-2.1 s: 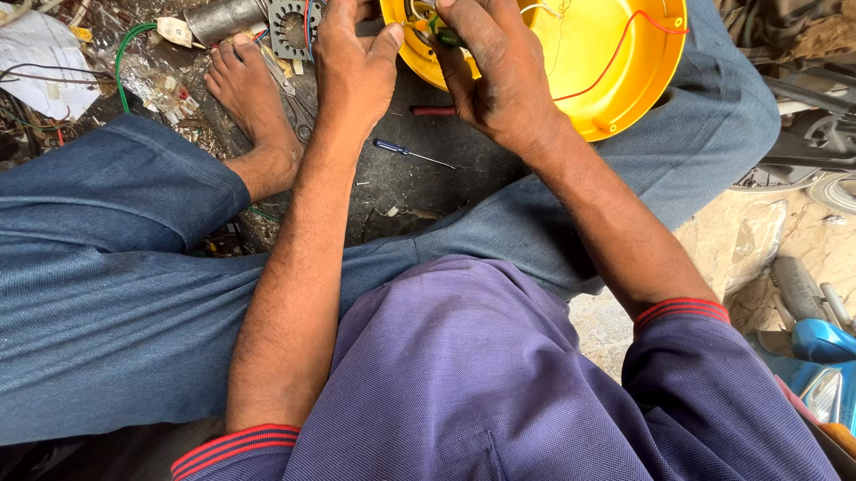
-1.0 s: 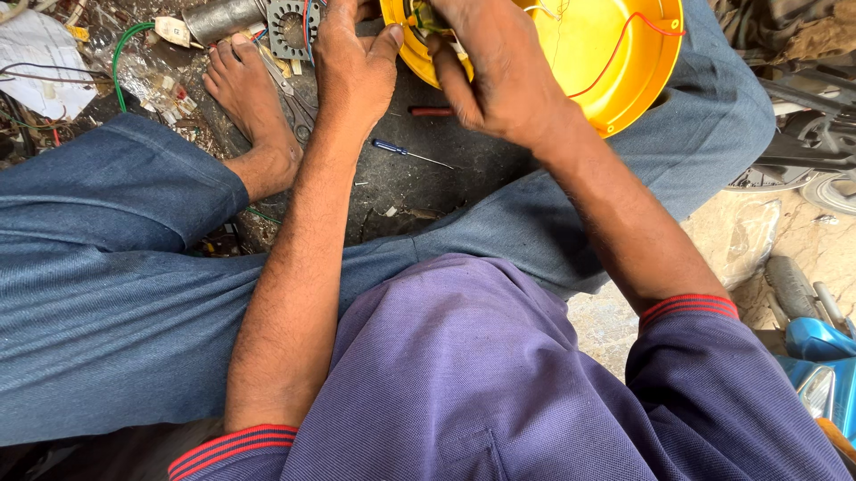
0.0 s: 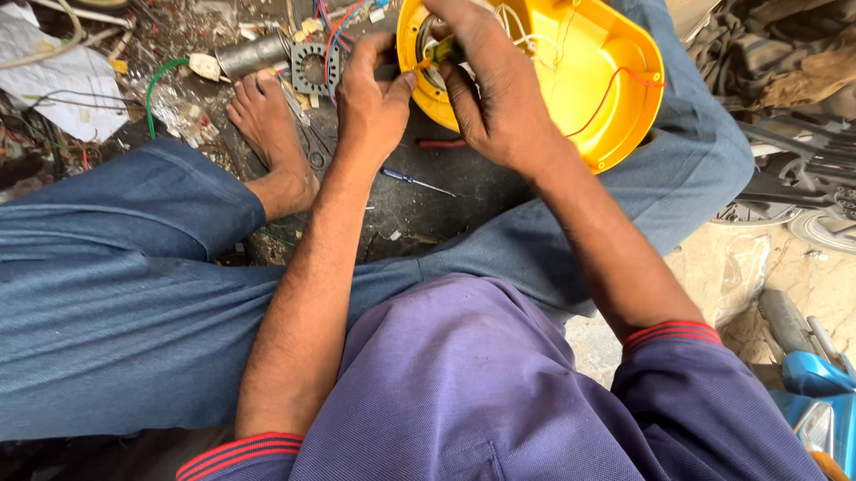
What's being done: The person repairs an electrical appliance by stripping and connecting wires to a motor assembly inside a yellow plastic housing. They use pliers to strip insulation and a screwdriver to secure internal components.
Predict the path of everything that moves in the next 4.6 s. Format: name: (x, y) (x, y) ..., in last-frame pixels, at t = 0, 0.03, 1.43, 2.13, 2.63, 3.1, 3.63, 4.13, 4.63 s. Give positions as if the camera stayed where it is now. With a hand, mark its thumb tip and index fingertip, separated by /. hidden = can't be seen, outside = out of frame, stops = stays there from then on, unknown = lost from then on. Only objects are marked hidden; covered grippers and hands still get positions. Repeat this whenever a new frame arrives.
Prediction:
yellow plastic motor housing: (538, 69) (536, 69) (542, 64) (545, 58) (550, 73) (560, 62) stops
left hand: (409, 69)/(394, 34) (409, 70)/(395, 34) (416, 68)/(399, 35) (417, 68)/(400, 31) (417, 68)/(411, 45) (423, 83)/(418, 65) (418, 85)/(418, 56) (422, 90)/(419, 65) (409, 105)/(404, 72)
right hand: (439, 66)/(443, 5) (436, 71)/(437, 10) (432, 69)/(447, 7) (436, 61)/outside (454, 80)/(465, 15) (452, 126)/(437, 55) (459, 130)/(446, 51) (450, 132)/(433, 47) (450, 122)/(421, 43)

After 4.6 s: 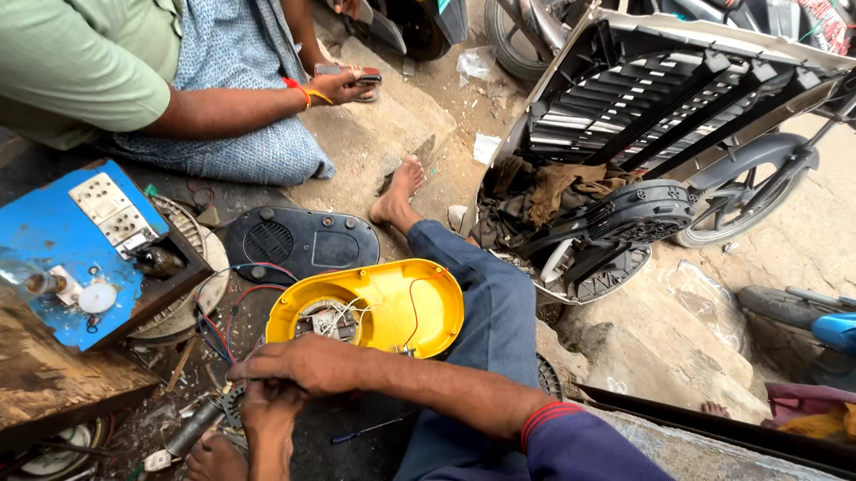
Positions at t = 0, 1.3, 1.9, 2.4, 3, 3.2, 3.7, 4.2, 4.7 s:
red-handled pliers: (301, 395) (301, 395) (301, 395) (301, 395) (321, 353) (344, 345) (472, 302) (537, 290) (442, 304)
left hand: (296, 386)/(282, 369) (289, 368)/(281, 351) (262, 422)/(252, 420) (309, 438)/(311, 439) (308, 438)/(297, 434) (281, 402)/(277, 405) (338, 395)/(330, 399) (258, 401)/(253, 418) (332, 401)/(322, 391)
right hand: (289, 394)/(236, 373) (282, 369)/(252, 332) (309, 459)/(278, 459) (329, 385)/(322, 380) (321, 388)/(314, 374) (309, 419)/(297, 407) (366, 335)/(380, 340) (459, 279)/(431, 286) (487, 291)/(457, 294)

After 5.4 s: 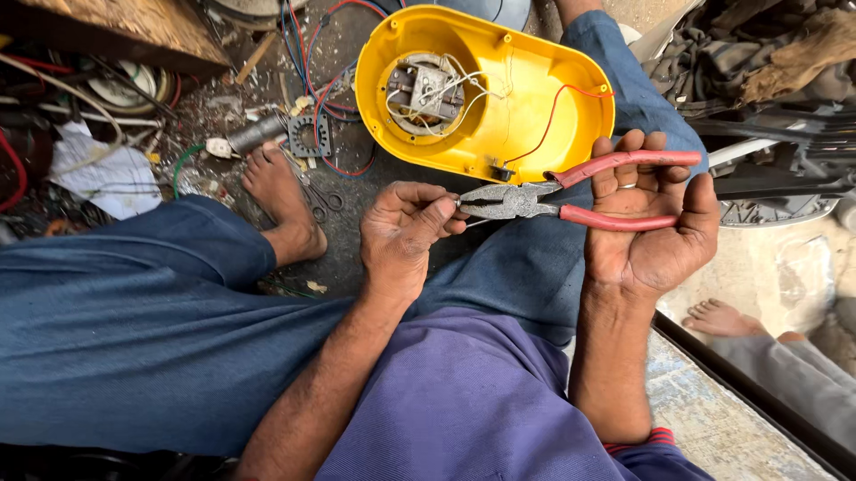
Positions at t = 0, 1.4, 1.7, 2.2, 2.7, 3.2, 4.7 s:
red-handled pliers: (562, 198) (562, 199) (544, 175) (564, 189) (514, 129) (457, 99) (460, 101)
small metal screw: (457, 203) (470, 201) (458, 176) (463, 202) hidden hidden hidden
left hand: (446, 204)/(438, 194) (455, 206)/(454, 193) (435, 187)/(436, 170) (459, 205)/(465, 207) (377, 155)/(385, 146) (400, 163)/(404, 154) (414, 167)/(415, 157)
right hand: (714, 180)/(678, 170) (767, 223)/(733, 167) (704, 188)/(675, 136) (778, 169)/(713, 129) (617, 132)/(621, 83) (506, 71)/(521, 35) (503, 66)/(514, 42)

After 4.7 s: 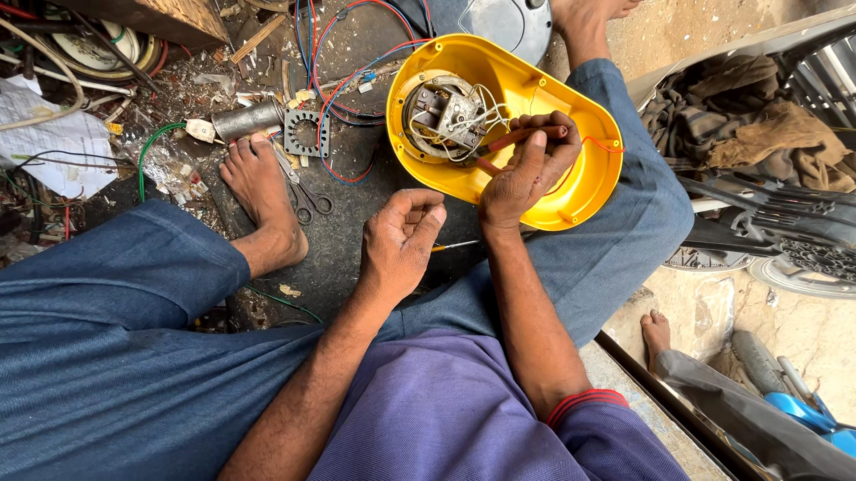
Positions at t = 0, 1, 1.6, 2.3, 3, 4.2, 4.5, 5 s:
green-handled screwdriver: (433, 249) hidden (413, 252) (527, 251) (517, 171) (495, 174) (499, 176) (509, 168)
red-handled pliers: (492, 155) hidden hidden (439, 213) stops
left hand: (439, 212)/(438, 199) (410, 253)/(407, 244) (383, 262)/(378, 258) (514, 283)/(488, 225) (464, 197)/(396, 123) stops
right hand: (542, 135)/(555, 114) (454, 313)/(449, 296) (407, 213)/(400, 188) (520, 285)/(551, 223) (518, 177)/(549, 158) (494, 191)/(499, 150) (499, 190)/(505, 147) (494, 168)/(516, 139)

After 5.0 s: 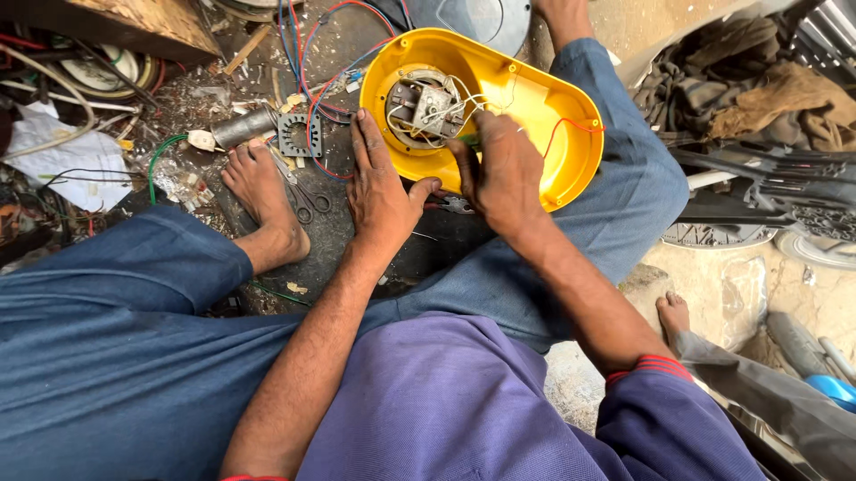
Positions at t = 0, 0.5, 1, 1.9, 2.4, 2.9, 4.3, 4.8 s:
yellow plastic motor housing: (481, 118) (480, 114) (489, 116) (465, 130) (454, 123) (457, 125) (466, 140) (476, 139)
green-handled screwdriver: (469, 140) (448, 152) (465, 150) (457, 164) (437, 170) (432, 169) hidden hidden
left hand: (436, 181)/(356, 111) (435, 178)/(354, 109) (435, 159)/(346, 94) (344, 94)/(338, 80) (338, 97)/(326, 84) (351, 95)/(337, 83) (353, 100)/(346, 92) (355, 88)/(354, 80)
right hand: (453, 143)/(464, 108) (447, 163)/(449, 128) (452, 138)/(467, 116) (463, 161)/(476, 154) (450, 176)/(467, 180) (454, 188)/(459, 164) (449, 179)/(459, 177) unknown

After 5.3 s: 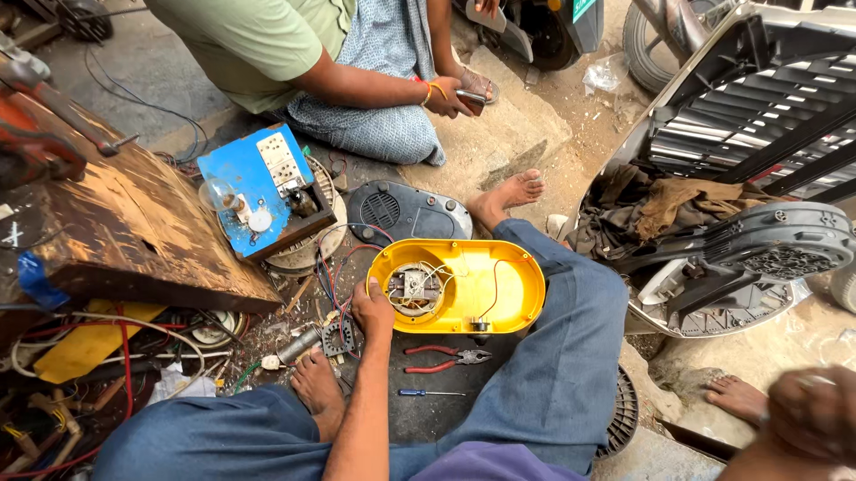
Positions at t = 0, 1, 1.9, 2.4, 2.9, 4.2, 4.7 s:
yellow plastic motor housing: (456, 285) (439, 278) (446, 283) (447, 277) (444, 277) (439, 273) (437, 276)
green-handled screwdriver: hidden (463, 304) hidden hidden hidden (424, 296) (425, 298)

